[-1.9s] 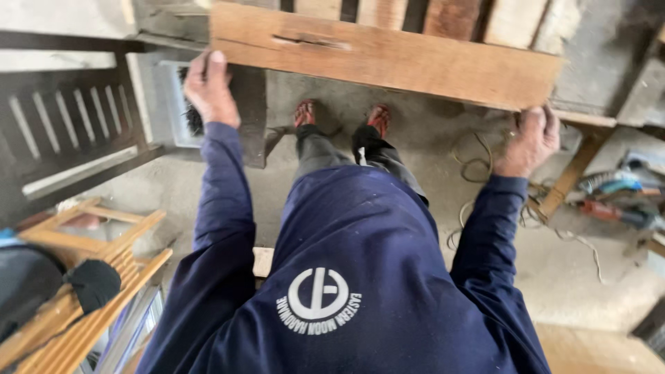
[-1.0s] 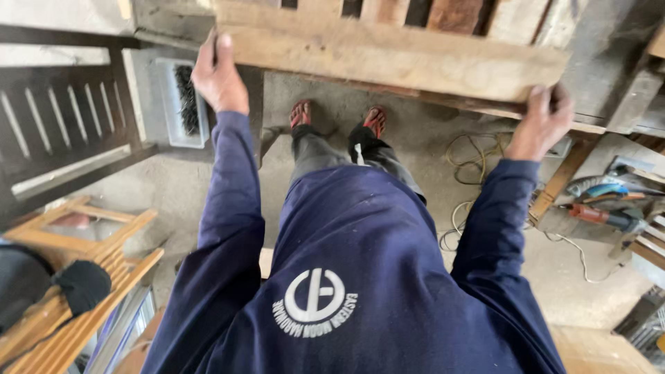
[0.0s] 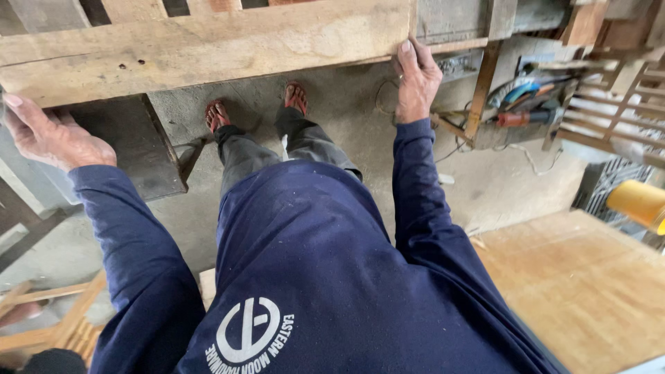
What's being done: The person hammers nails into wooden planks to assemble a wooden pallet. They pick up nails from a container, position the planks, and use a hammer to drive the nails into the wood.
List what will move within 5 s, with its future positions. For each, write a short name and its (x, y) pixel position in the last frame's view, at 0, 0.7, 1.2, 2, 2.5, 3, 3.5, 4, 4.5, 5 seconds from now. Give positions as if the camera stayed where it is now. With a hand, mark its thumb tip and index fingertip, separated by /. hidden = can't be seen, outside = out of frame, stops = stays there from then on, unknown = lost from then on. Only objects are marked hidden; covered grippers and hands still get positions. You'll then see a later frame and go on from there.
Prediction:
long light wooden plank: (208, 50) (216, 43) (219, 45) outside stops
handful of dark nails: hidden hidden hidden hidden hidden hidden (52, 158) (62, 158) (67, 162) (63, 159)
left hand: (15, 103)/(1, 92) (224, 91)/(160, 62) (376, 61)/outside (233, 138)/(227, 126) (76, 175)/(75, 172) (71, 163)/(72, 160) (32, 155)/(40, 146) (41, 168)/(59, 157) (50, 163)/(52, 148) (46, 164)/(50, 151)
right hand: (407, 45)/(405, 34) (411, 44)/(411, 33) (410, 47)/(410, 34) (246, 131)/(240, 126) (63, 163)/(47, 164) (82, 147)/(62, 144) (62, 150)/(48, 148) (52, 139)/(37, 136) (58, 159)/(51, 155) (73, 157)/(75, 153)

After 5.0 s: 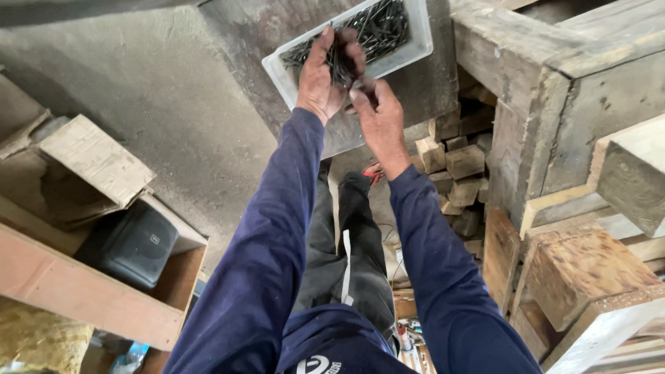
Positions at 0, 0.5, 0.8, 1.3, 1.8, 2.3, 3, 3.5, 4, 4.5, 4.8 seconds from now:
claw hammer with black handle: (635, 312) (635, 312) (635, 312) (635, 312) (635, 312) (635, 312) (635, 312) (635, 312) (635, 312) (638, 314) outside
handful of dark nails: (341, 64) (343, 73) (343, 67) (336, 62) (328, 69) (341, 81) (420, 282) outside outside outside outside
left hand: (324, 31)/(348, 37) (336, 24)/(340, 68) (342, 33)/(342, 68) (321, 25)/(345, 39) (293, 28)/(321, 57) (351, 39)/(366, 40) (432, 235)/(430, 261) outside outside outside outside
right hand: (354, 92)/(356, 85) (347, 53)/(347, 35) (376, 38)/(369, 37) (340, 70)/(343, 56) (354, 92)/(348, 97) (372, 134)/(376, 133) (492, 308)/(472, 289) outside outside (638, 315)/(638, 314) outside

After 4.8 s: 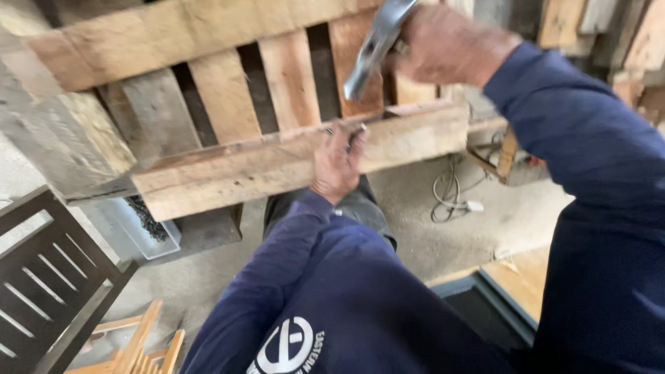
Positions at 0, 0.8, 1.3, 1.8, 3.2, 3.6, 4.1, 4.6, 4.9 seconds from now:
claw hammer with black handle: (379, 42) (467, 201) (462, 200) (499, 211) (580, 284) (514, 196) (491, 187) (474, 187) (463, 183)
handful of dark nails: (351, 137) (465, 126) (458, 130) (458, 140) (439, 105) (441, 105) (432, 99) (429, 147) (416, 142)
left hand: (363, 136)/(360, 129) (481, 128)/(476, 123) (472, 138)/(468, 135) (472, 145)/(470, 139) (458, 102)/(451, 92) (461, 103)/(450, 103) (453, 99)/(441, 100) (431, 116)/(432, 124) (443, 136)/(431, 136)
right hand: (392, 60)/(393, 50) (461, 231)/(459, 217) (460, 226)/(449, 224) (480, 240)/(462, 233) (552, 279)/(544, 254) (496, 240)/(485, 244) (461, 221)/(451, 229) (465, 225)/(458, 229) (457, 218)/(452, 223)

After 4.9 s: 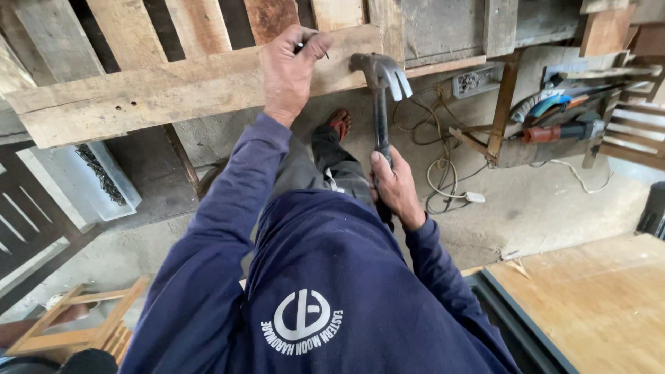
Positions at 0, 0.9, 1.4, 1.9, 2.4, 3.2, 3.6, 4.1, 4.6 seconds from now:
claw hammer with black handle: (381, 114) (409, 99) (392, 81) (565, 259) (543, 270) (229, 77) (158, 131) (95, 147) (19, 180)
handful of dark nails: (300, 48) (305, 56) (235, 11) (238, 8) (234, 12) (118, 122) outside outside outside
single steel nail: hidden hidden hidden hidden hidden hidden (24, 118) (41, 117) (56, 121)
left hand: (327, 38)/(323, 45) (329, 61)/(316, 43) outside outside outside (86, 93)/(106, 94) outside (5, 127)/outside outside
right hand: (373, 154)/(373, 163) (389, 160)/(381, 161) (369, 175)/(362, 165) (426, 186)/(415, 184) (475, 263)/(454, 192) (230, 155)/(234, 149) (180, 184)/(197, 186) (107, 209)/(123, 209) (32, 248)/(56, 230)

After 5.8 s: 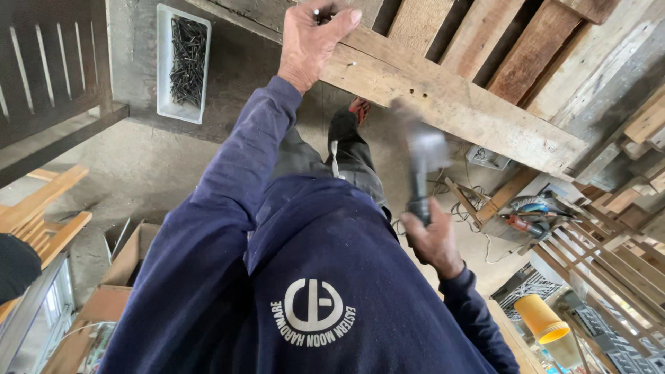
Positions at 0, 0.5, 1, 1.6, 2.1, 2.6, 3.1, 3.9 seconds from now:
claw hammer with black handle: (420, 171) (386, 143) (374, 149) (395, 130) (436, 126) (491, 96) (638, 123) (379, 128)
handful of dark nails: (323, 16) (321, 25) (319, 33) hidden hidden hidden hidden hidden
right hand: (403, 213)/(413, 213) (422, 169)/(440, 156) (404, 178)/(422, 167) (390, 175)/(395, 176) (422, 193)/(416, 187) (470, 184)/(458, 165) (517, 163)/(489, 162) (395, 177)/(390, 176)

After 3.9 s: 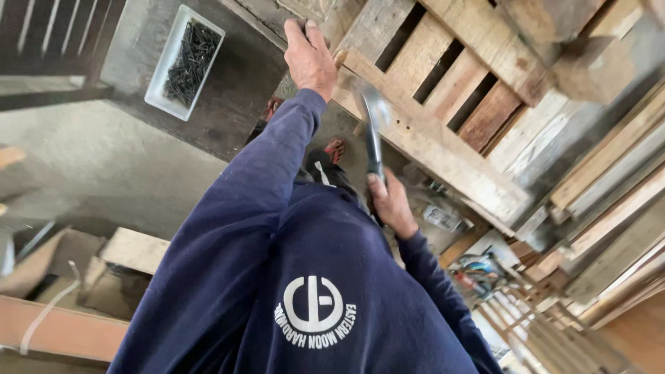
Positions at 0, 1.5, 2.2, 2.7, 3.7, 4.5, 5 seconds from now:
claw hammer with black handle: (372, 135) (452, 104) (609, 173) (605, 206) (420, 201) (514, 343) (486, 320)
handful of dark nails: hidden (318, 44) hidden hidden (376, 105) (383, 38) (390, 34)
left hand: (311, 21)/(309, 27) (325, 35)/(317, 35) (316, 30)/(314, 30) (320, 33)/(317, 39) (395, 114)/(394, 110) (400, 43)/(399, 42) (406, 30)/(398, 29)
right hand: (381, 179)/(374, 181) (457, 161)/(451, 159) (476, 161)/(467, 145) (463, 180)/(451, 171) (376, 207)/(377, 211) (476, 309)/(449, 264) (408, 239)/(403, 233)

